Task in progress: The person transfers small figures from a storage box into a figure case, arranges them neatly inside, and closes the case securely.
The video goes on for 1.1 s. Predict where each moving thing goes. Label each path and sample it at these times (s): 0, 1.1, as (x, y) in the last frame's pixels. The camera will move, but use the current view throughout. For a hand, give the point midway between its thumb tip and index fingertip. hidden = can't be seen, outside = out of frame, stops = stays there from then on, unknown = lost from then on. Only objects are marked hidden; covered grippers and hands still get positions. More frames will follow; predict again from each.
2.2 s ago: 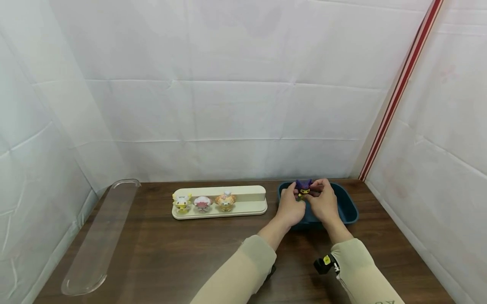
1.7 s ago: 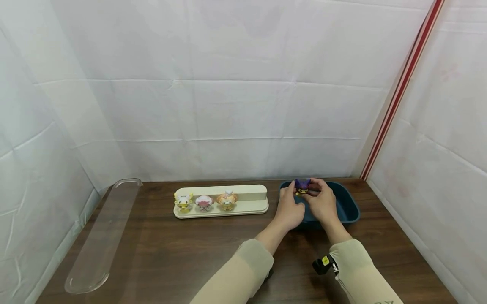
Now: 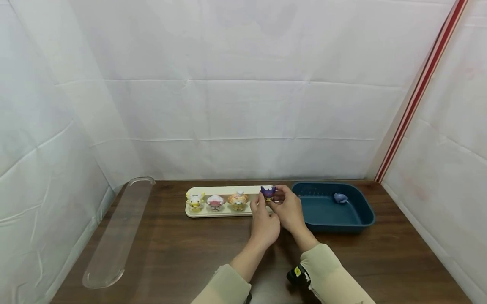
yellow figure with dark purple pointed hat: (268, 194) (256, 198)
left hand: (261, 199) (250, 205)
right hand: (265, 192) (253, 196)

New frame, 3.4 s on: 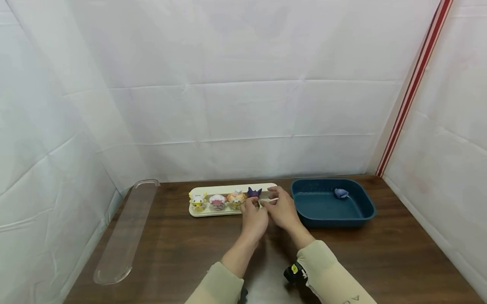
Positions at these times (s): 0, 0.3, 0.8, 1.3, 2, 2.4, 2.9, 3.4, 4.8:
left hand: (256, 200) (259, 197) (269, 191) (283, 187) (303, 186) (307, 185) (316, 185) (317, 187) (325, 189)
right hand: (259, 192) (261, 191) (272, 187) (287, 184) (306, 185) (311, 186) (327, 184) (331, 184) (327, 189)

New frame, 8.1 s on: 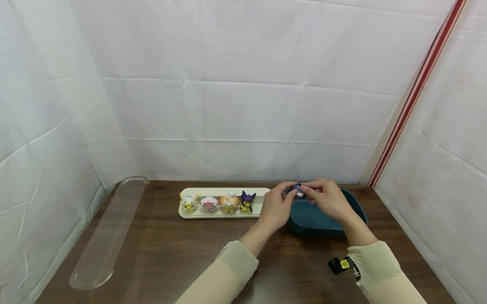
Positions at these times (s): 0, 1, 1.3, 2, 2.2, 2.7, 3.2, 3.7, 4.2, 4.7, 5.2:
small lavender-blue and white figure: (298, 191) (284, 196) (281, 198) (276, 201) (274, 202) (270, 205) (267, 206) stops
left hand: (290, 185) (276, 189) (272, 190) (265, 199) (263, 201) (261, 205) (259, 207) stops
right hand: (293, 187) (279, 191) (276, 192) (271, 194) (269, 195) (265, 197) (262, 199) (263, 202) stops

